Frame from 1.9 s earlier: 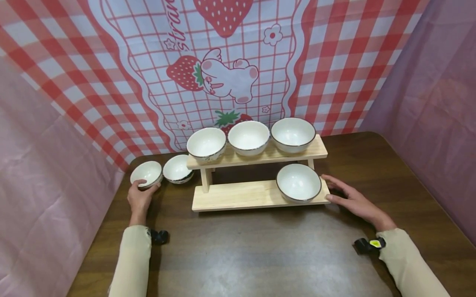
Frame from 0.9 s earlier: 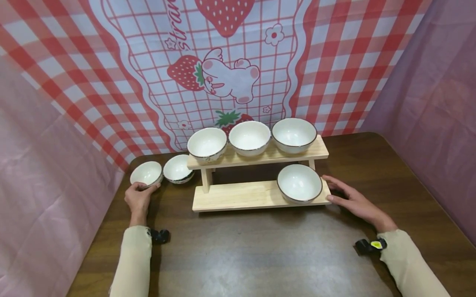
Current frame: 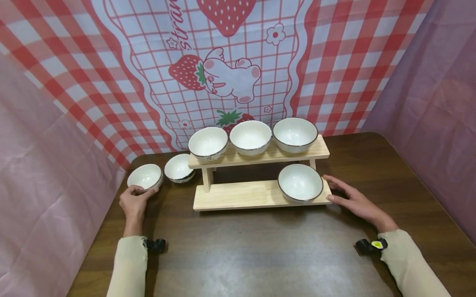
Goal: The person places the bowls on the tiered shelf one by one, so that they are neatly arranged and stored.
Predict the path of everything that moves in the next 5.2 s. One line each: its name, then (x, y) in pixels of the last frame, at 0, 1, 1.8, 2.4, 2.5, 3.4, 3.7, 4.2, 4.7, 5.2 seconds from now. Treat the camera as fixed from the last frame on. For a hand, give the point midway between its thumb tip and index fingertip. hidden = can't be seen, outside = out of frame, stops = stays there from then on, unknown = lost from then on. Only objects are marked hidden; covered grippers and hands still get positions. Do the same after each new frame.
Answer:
white ceramic bowl with thin brown rim: (145, 177) (151, 182) (164, 188) (174, 190) (179, 190) (201, 185) (210, 184) (226, 185) (239, 186) (251, 186)
left hand: (157, 190) (161, 197) (172, 205) (181, 208) (184, 209) (204, 205) (212, 203) (226, 203) (239, 203) (251, 204)

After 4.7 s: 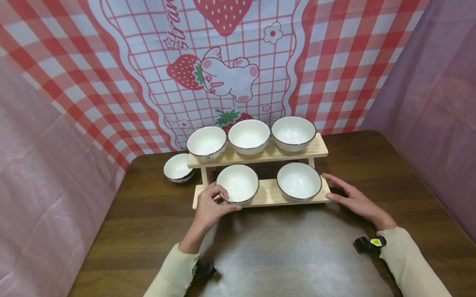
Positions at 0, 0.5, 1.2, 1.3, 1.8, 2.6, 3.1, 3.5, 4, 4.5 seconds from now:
white ceramic bowl with thin brown rim: (237, 185) (250, 186) (254, 185) stops
left hand: (238, 202) (250, 203) (254, 202) (255, 202) (256, 201) (255, 191) (240, 187) (231, 187) (215, 187) (198, 184)

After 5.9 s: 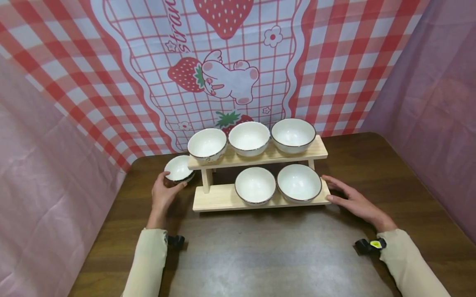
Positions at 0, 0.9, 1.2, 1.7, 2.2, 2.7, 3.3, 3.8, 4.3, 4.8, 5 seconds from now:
white ceramic bowl with dark patterned outside: (179, 169) (179, 169) (179, 169) (179, 169) (179, 170) (174, 172) (171, 176) (169, 178) (170, 182) (173, 187) (177, 188)
left hand: (182, 178) (188, 178) (189, 180) (189, 182) (188, 182) (184, 185) (180, 190) (178, 193) (177, 199) (180, 204) (183, 206)

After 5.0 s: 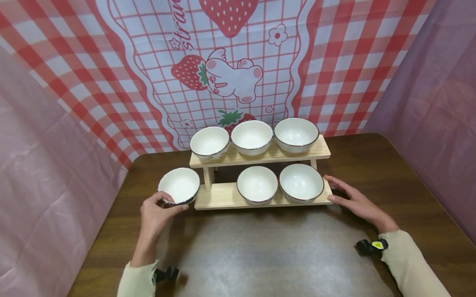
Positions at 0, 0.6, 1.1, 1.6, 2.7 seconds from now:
white ceramic bowl with dark patterned outside: (179, 186) (189, 188) (201, 189) (210, 188) (216, 187)
left hand: (185, 204) (194, 207) (204, 208) (214, 207) (220, 204)

